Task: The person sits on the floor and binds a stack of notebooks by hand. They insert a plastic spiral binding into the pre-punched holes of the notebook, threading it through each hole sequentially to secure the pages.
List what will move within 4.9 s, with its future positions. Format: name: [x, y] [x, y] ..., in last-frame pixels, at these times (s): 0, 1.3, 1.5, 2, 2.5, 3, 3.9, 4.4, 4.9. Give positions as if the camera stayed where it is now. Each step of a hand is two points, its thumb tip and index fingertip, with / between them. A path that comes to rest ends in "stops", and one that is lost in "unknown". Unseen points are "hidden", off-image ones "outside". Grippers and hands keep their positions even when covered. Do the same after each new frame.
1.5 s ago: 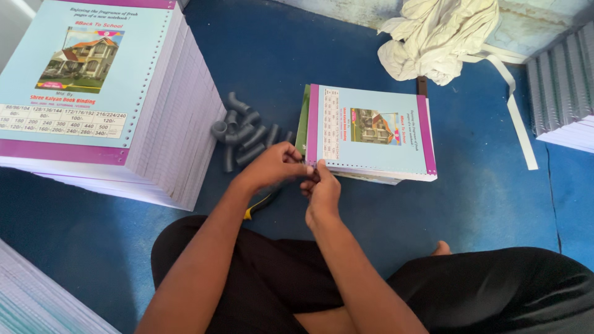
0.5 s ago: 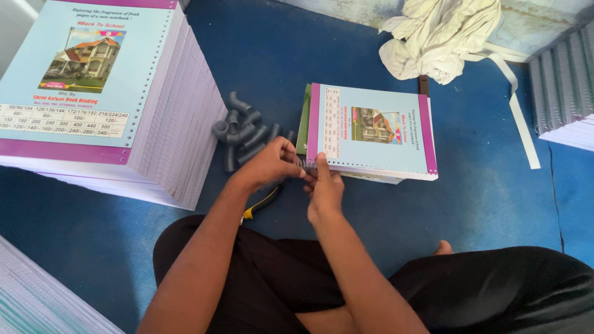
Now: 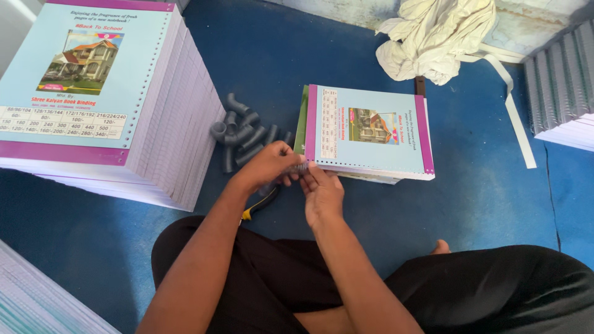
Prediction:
left hand: [302, 158]/[294, 161] [307, 168]/[296, 152] [305, 165]/[296, 153] [307, 174]/[303, 153] [306, 165]/[298, 153] [305, 167]/[295, 150] [309, 162]/[300, 160] [308, 163]/[302, 160] [306, 148]/[299, 166]
right hand: [314, 164]/[316, 160] [325, 156]/[307, 167] [322, 159]/[307, 167] [323, 156]/[307, 165] [323, 156]/[304, 169] [324, 157]/[308, 162] [320, 159]/[308, 161] [321, 153]/[304, 166] [312, 162]/[314, 158]

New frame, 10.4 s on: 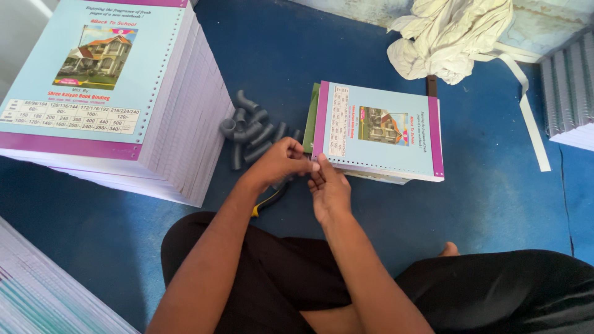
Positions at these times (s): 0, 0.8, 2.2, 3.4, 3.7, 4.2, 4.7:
right hand: [324, 157]/[322, 159] [336, 156]/[319, 166] [338, 155]/[322, 160] [330, 149]/[320, 165] [330, 151]/[317, 161] [324, 154]/[321, 159] [332, 152]/[317, 161]

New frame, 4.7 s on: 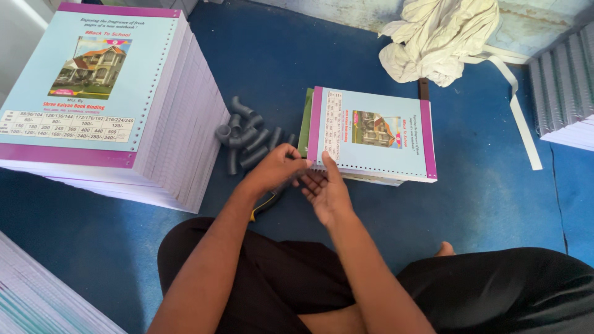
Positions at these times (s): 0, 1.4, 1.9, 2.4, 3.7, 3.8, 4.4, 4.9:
left hand: [310, 162]/[301, 160] [312, 174]/[301, 156] [308, 157]/[299, 162] [311, 180]/[300, 157] [307, 158]/[297, 158] [308, 153]/[300, 157] [311, 169]/[300, 156] [312, 158]/[300, 163]
right hand: [328, 156]/[314, 165] [342, 159]/[322, 169] [326, 162]/[319, 160] [333, 152]/[319, 166] [322, 164]/[317, 160] [320, 166]/[318, 160] [334, 152]/[318, 172] [332, 163]/[321, 165]

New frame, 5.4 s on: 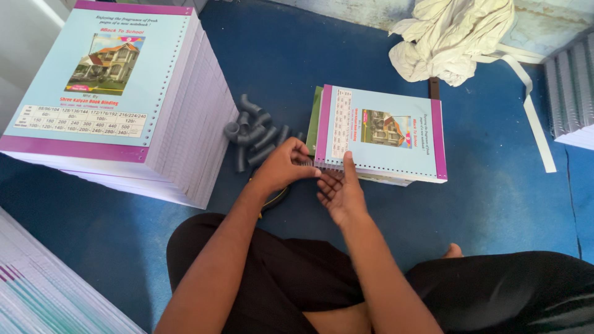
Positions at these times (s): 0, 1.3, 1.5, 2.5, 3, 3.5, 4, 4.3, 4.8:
left hand: [316, 175]/[306, 155] [315, 162]/[309, 155] [316, 156]/[310, 160] [316, 155]/[310, 170] [321, 170]/[311, 167] [320, 167]/[307, 171] [320, 162]/[309, 174] [320, 161]/[306, 173] [308, 161]/[303, 168]
right hand: [352, 154]/[325, 169] [347, 156]/[330, 160] [337, 163]/[334, 159] [334, 164]/[333, 159] [344, 152]/[328, 171] [357, 159]/[331, 163] [361, 157]/[333, 169] [356, 161]/[337, 165] [354, 156]/[334, 172]

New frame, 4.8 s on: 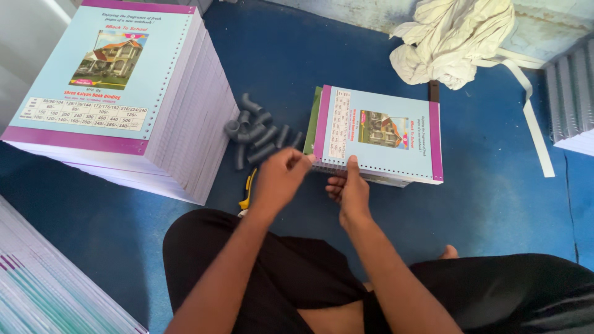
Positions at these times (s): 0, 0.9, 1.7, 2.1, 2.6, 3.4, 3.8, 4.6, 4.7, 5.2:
grey plastic spiral binding coil: [320, 168] [301, 164] stops
left hand: [308, 162]/[304, 169] [322, 167]/[321, 168] [320, 159]/[319, 168] [321, 162]/[324, 165] [324, 158]/[326, 167] [323, 165]/[322, 165] [322, 165]/[322, 165] [329, 163]/[336, 166] [332, 163]/[339, 167] [330, 163]/[341, 166]
right hand: [354, 158]/[335, 174] [346, 168]/[343, 174] [344, 167]/[336, 177] [353, 165]/[337, 177] [351, 164]/[336, 173] [352, 162]/[340, 170] [352, 166]/[342, 172] [373, 165]/[349, 179] [374, 166]/[353, 181] [357, 174]/[355, 175]

